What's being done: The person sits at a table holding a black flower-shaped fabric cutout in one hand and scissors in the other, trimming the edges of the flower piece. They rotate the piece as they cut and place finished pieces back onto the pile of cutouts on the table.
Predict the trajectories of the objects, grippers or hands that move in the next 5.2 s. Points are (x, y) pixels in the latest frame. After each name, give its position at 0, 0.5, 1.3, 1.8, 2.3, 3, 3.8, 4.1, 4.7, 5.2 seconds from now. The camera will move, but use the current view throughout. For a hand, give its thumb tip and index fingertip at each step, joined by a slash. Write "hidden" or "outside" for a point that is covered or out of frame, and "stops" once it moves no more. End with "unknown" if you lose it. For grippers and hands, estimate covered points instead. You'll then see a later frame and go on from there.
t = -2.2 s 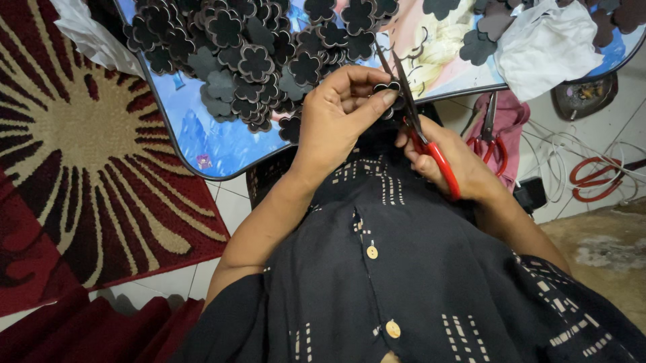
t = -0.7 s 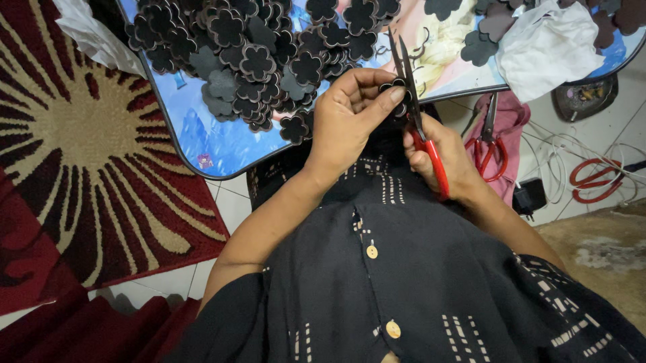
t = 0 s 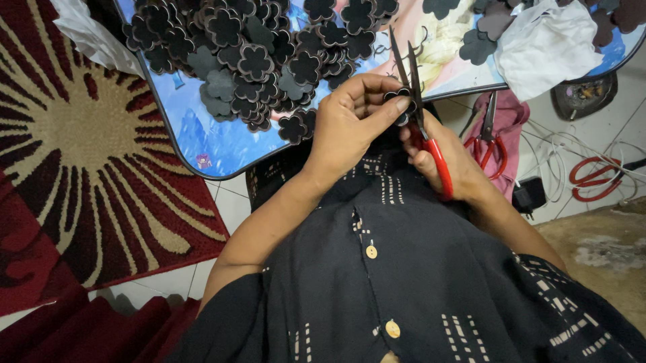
red-handled scissors: (423, 132) (421, 134) (419, 134) (419, 135) (429, 129) (442, 111) (441, 113) (438, 113) (433, 120) (423, 130)
black flower cutout: (400, 105) (394, 104) (381, 94) (378, 94) (379, 88) (386, 66) hidden hidden hidden hidden
black flower cutout: hidden hidden hidden hidden hidden (384, 1) (384, 1) (385, 1) (386, 40) (392, 88)
left hand: (400, 105)/(397, 86) (395, 104)/(393, 86) (387, 101)/(371, 53) (385, 95)/(370, 51) (382, 90)/(368, 48) (324, 56)/(358, 31) unknown
right hand: (418, 158)/(399, 119) (416, 159)/(407, 140) (414, 159)/(416, 150) (413, 162)/(418, 151) (417, 153)/(423, 147) (446, 129)/(426, 132) (441, 126)/(427, 132) (436, 127)/(424, 133) (429, 148)/(412, 126) (419, 158)/(397, 128)

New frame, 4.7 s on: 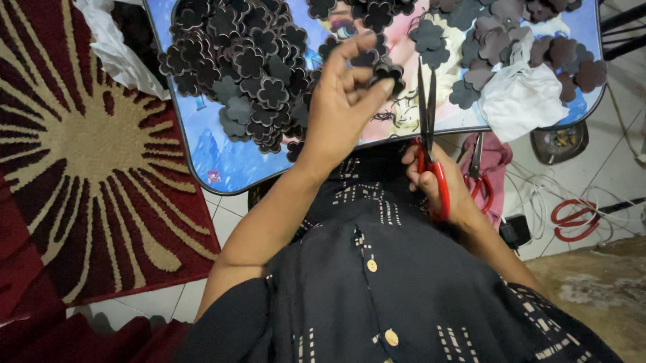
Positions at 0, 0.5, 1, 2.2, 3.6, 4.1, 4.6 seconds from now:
red-handled scissors: (426, 153) (418, 161) stops
black flower cutout: (388, 81) (391, 122) (388, 117) (398, 130) (394, 129) stops
left hand: (386, 87)/(375, 53) (390, 123)/(392, 108) (389, 118)/(383, 103) (398, 132)/(393, 117) (395, 133)/(396, 117) stops
right hand: (422, 178)/(407, 158) (413, 185)/(394, 158) (414, 185)/(398, 162) (409, 183)/(396, 164) (408, 183)/(403, 168) (408, 186)/(400, 166) (410, 184)/(404, 174)

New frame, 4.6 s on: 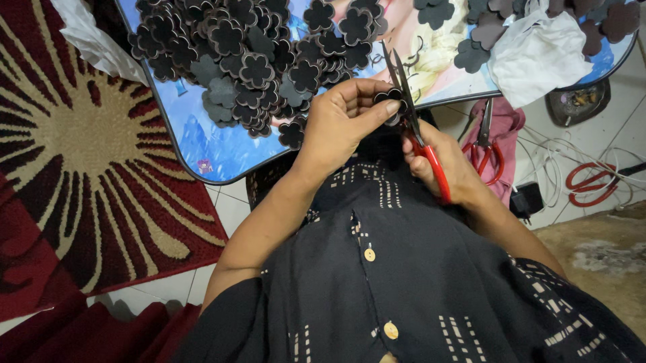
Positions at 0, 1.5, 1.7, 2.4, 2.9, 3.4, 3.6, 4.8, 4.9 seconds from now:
black flower cutout: (390, 105) (383, 96) (382, 96) (372, 92) (385, 98) (390, 105) (390, 106) (374, 95) (372, 94)
left hand: (391, 108)/(392, 88) (390, 101)/(382, 77) (389, 100)/(382, 76) (379, 91)/(387, 70) (382, 94)/(385, 81) (389, 101)/(390, 89) (389, 102)/(390, 89) (379, 97)/(371, 72) (378, 96)/(368, 68)
right hand: (413, 161)/(407, 150) (409, 161)/(403, 148) (410, 160)/(407, 149) (415, 158)/(406, 140) (409, 160)/(398, 139) (412, 163)/(401, 138) (410, 162)/(404, 146) (406, 165)/(415, 155) (407, 165)/(415, 156)

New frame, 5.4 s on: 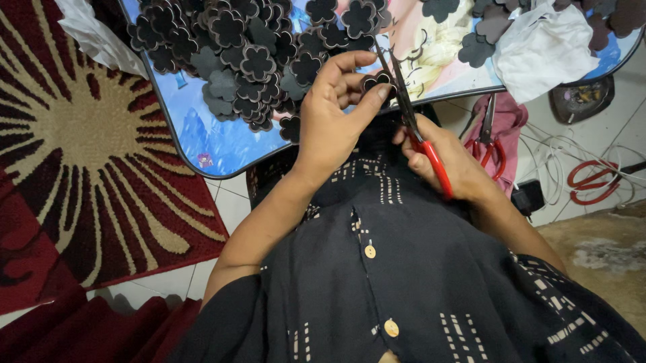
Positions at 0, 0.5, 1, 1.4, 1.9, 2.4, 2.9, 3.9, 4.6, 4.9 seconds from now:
black flower cutout: (378, 87) (383, 90) (379, 88) (376, 86) (378, 87) (387, 96) (395, 99) (389, 99) (382, 95) (380, 94)
left hand: (385, 91)/(372, 58) (389, 93)/(375, 67) (383, 93)/(367, 57) (380, 90)/(362, 58) (380, 92)/(365, 58) (387, 97)/(379, 74) (397, 101)/(392, 85) (392, 100)/(387, 81) (385, 95)/(382, 77) (382, 93)/(379, 75)
right hand: (408, 161)/(403, 141) (409, 157)/(408, 143) (408, 159)/(414, 149) (406, 160)/(416, 151) (408, 158)/(407, 149) (414, 160)/(400, 142) (412, 157)/(397, 131) (408, 154)/(411, 144) (408, 157)/(415, 149) (408, 159)/(416, 151)

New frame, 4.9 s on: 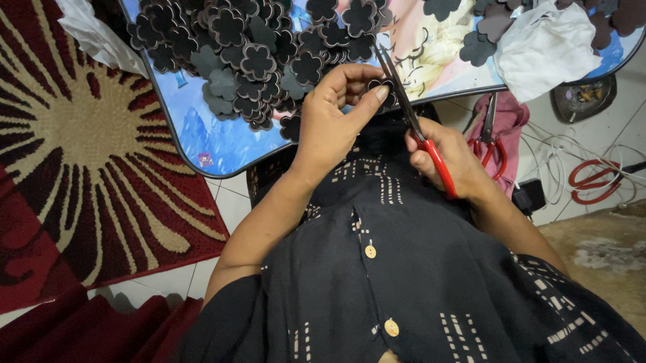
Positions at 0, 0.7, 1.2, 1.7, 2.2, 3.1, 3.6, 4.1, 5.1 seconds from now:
black flower cutout: (381, 93) (380, 89) (383, 94) (379, 89) (375, 86) (372, 87) (390, 100) (392, 105) (385, 101)
left hand: (382, 92)/(380, 74) (387, 94)/(375, 67) (390, 100)/(376, 61) (386, 96)/(370, 57) (379, 90)/(362, 51) (376, 86)/(355, 48) (394, 102)/(385, 84) (395, 107)/(387, 88) (387, 103)/(382, 81)
right hand: (409, 158)/(417, 150) (413, 159)/(402, 143) (413, 157)/(406, 145) (412, 159)/(411, 151) (408, 160)/(413, 152) (406, 160)/(416, 155) (416, 159)/(398, 140) (420, 162)/(402, 143) (413, 159)/(411, 150)

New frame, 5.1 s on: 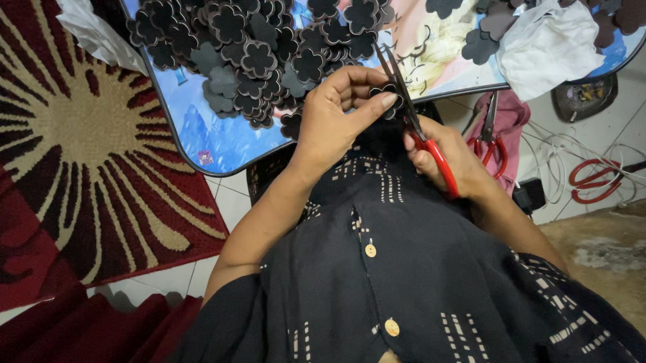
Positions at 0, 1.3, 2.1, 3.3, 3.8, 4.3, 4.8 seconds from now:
black flower cutout: (386, 100) (367, 87) (383, 85) (386, 86) (384, 85) (382, 83) (379, 83)
left hand: (388, 101)/(383, 80) (371, 84)/(361, 58) (388, 95)/(378, 66) (392, 97)/(384, 67) (387, 96)/(379, 65) (382, 93)/(375, 63) (379, 90)/(372, 63)
right hand: (414, 158)/(412, 149) (408, 159)/(418, 154) (410, 154)/(398, 132) (411, 151)/(407, 135) (411, 152)/(407, 140) (411, 155)/(412, 146) (409, 156)/(415, 149)

